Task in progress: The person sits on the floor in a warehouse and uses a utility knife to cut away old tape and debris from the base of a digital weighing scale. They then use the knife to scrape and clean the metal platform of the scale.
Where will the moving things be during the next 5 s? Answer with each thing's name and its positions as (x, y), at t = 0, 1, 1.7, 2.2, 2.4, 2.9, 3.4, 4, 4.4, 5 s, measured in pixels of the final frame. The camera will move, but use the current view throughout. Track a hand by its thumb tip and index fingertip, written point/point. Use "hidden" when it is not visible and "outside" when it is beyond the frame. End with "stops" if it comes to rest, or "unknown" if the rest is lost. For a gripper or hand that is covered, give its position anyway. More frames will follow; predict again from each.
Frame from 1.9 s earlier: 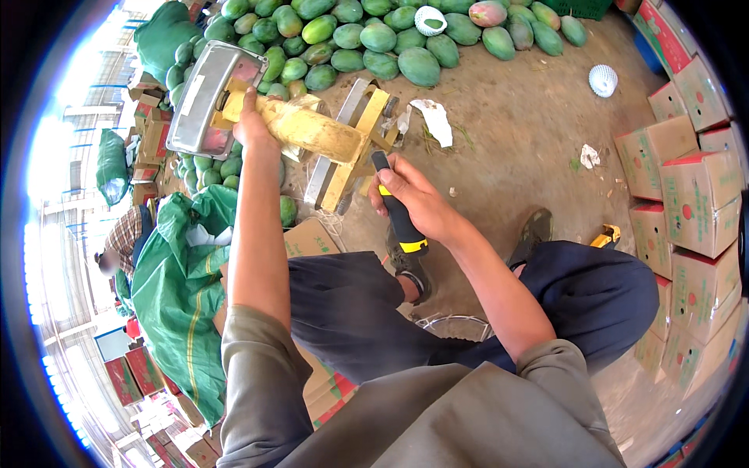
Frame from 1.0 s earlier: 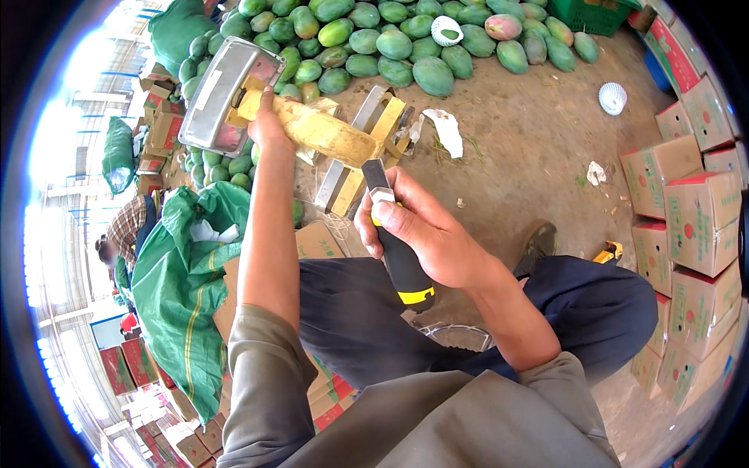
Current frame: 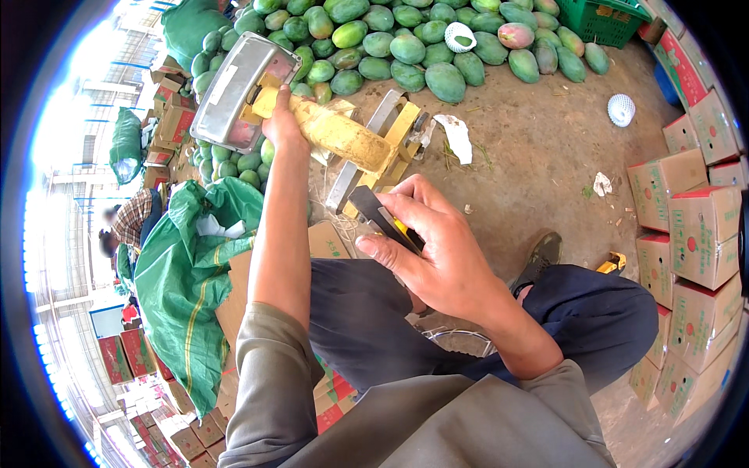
digital weighing scale with yellow post: (325, 126) (324, 126) (325, 125) (326, 124) (332, 122) (353, 124) (350, 117) (354, 122) (317, 115) (351, 131)
black and yellow utility knife: (390, 222) (391, 223) (399, 228) (404, 218) (441, 214) (441, 242) (450, 247) (419, 249) (355, 178) (383, 130)
left hand: (287, 87)/(289, 95) (288, 87)/(288, 94) (288, 87)/(287, 93) (288, 87)/(287, 94) (295, 85)/(290, 89) (312, 83)/(302, 92) (313, 85)/(305, 91) (318, 87)/(307, 92) (343, 127)/(341, 119) (377, 120)/(350, 117)
right hand: (363, 245)/(377, 207) (365, 247)/(370, 210) (369, 243)/(374, 230) (377, 222)/(381, 211) (439, 161)/(429, 159) (464, 179)/(438, 175) (468, 196)/(452, 179) (409, 197)/(399, 194) (288, 135)/(302, 159) (313, 129)/(336, 146)

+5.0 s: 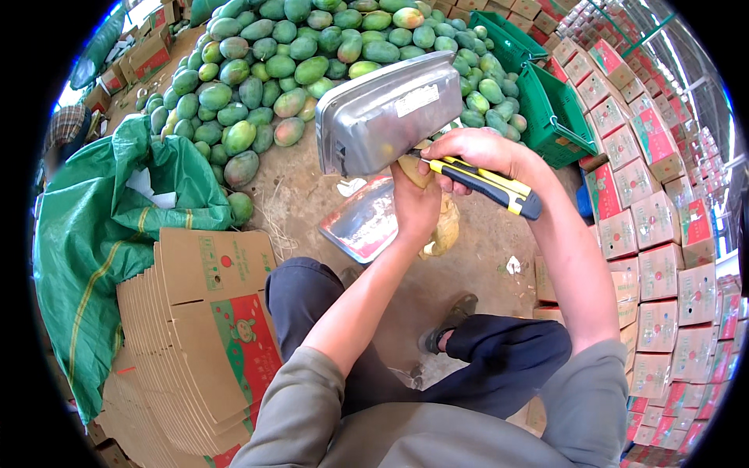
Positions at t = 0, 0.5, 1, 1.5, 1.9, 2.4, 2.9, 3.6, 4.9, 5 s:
digital weighing scale with yellow post: (407, 164) (401, 161) (388, 154) (408, 171) (397, 159) (398, 164) (397, 158) (391, 151) (406, 177) (406, 180)
black and yellow utility knife: (480, 183) (465, 183) (439, 205) (478, 205) (493, 202) (486, 162) (485, 155) (444, 179) (496, 181) (497, 181)
left hand: (444, 168)/(403, 152) (432, 167)/(410, 157) (424, 169)/(392, 149) (440, 179)/(418, 163) (420, 158)/(401, 147) (422, 164)/(401, 152) (421, 159)/(401, 148) (410, 155)/(398, 142) (428, 180)/(408, 162) (429, 182)/(409, 163)
right hand: (422, 151)/(426, 172) (409, 142)/(412, 162) (407, 150)/(400, 172) (431, 163)/(434, 187) (461, 144)/(453, 163) (436, 126)/(435, 144) (433, 119)/(436, 134) (428, 123)/(418, 142) (436, 149)/(444, 165) (437, 151)/(445, 166)

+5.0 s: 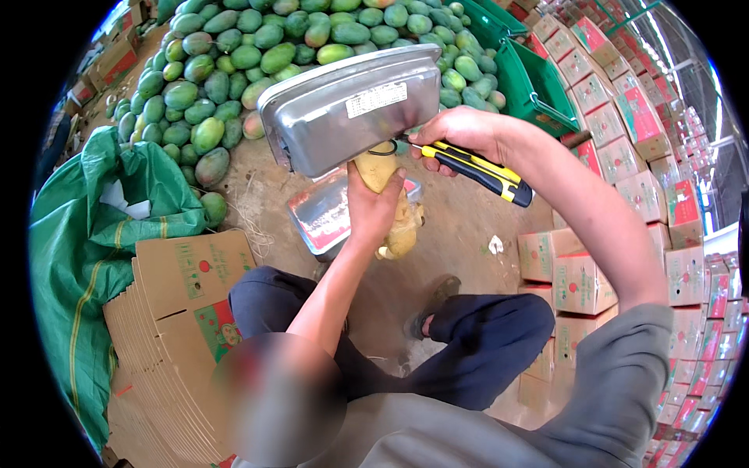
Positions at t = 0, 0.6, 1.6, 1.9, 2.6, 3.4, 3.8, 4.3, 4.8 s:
black and yellow utility knife: (473, 168) (466, 192) (431, 216) (439, 232) (405, 204) (427, 233) (454, 269) (468, 289) (461, 299)
right hand: (406, 139)/(416, 154) (408, 147)/(412, 161) (418, 169)/(411, 186) (433, 192)/(423, 197) (392, 171)/(397, 150) (403, 211)/(413, 180) (421, 259)/(438, 213) (433, 282)/(452, 231) (435, 287)/(453, 235)

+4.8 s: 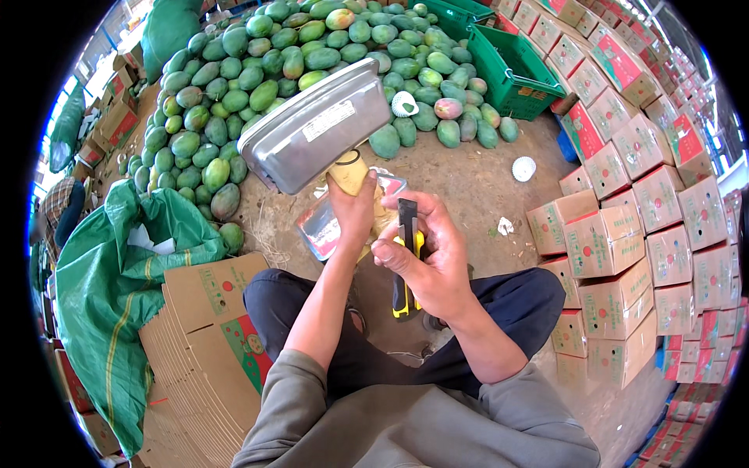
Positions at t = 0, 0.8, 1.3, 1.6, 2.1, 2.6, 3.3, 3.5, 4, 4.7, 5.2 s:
digital weighing scale with yellow post: (349, 175) (349, 176) (349, 176) (348, 176) (346, 174) (347, 175) (350, 175) (342, 181) (347, 194) (348, 245) (341, 244)
black and yellow utility knife: (406, 257) (404, 273) (401, 273) (400, 273) (397, 269) (398, 274) (407, 280) (415, 270) (409, 291) (456, 284) (426, 286)
left hand: (373, 174)/(351, 165) (372, 173)/(350, 163) (373, 173)/(350, 163) (373, 172)/(349, 162) (370, 172)/(348, 162) (372, 171)/(349, 162) (370, 170)/(349, 162) (367, 179)/(343, 168) (375, 196)/(356, 186) (370, 287)/(363, 281) (373, 325)/(362, 317)
right hand: (375, 247)/(388, 202) (419, 248)/(399, 223) (414, 246)/(408, 216) (413, 244)/(407, 216) (401, 238)/(398, 213) (398, 238)/(400, 222) (429, 242)/(406, 240) (425, 264)/(419, 234) (407, 302)/(407, 266) (461, 303)/(441, 299) (440, 288)/(415, 285)

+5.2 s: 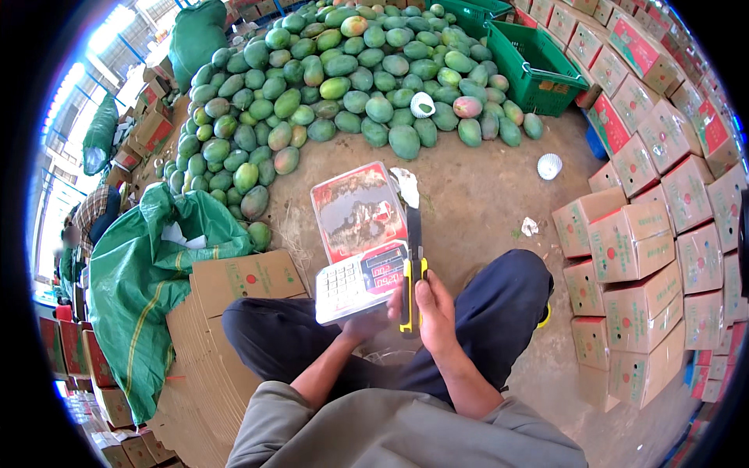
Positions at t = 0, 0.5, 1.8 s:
black and yellow utility knife: (412, 281) (437, 290) (403, 280)
left hand: (387, 323)/(379, 315) (404, 333)/(424, 321) (388, 300)/(412, 305)
right hand: (424, 283)/(403, 280) (460, 271)/(435, 273) (405, 314)/(414, 275)

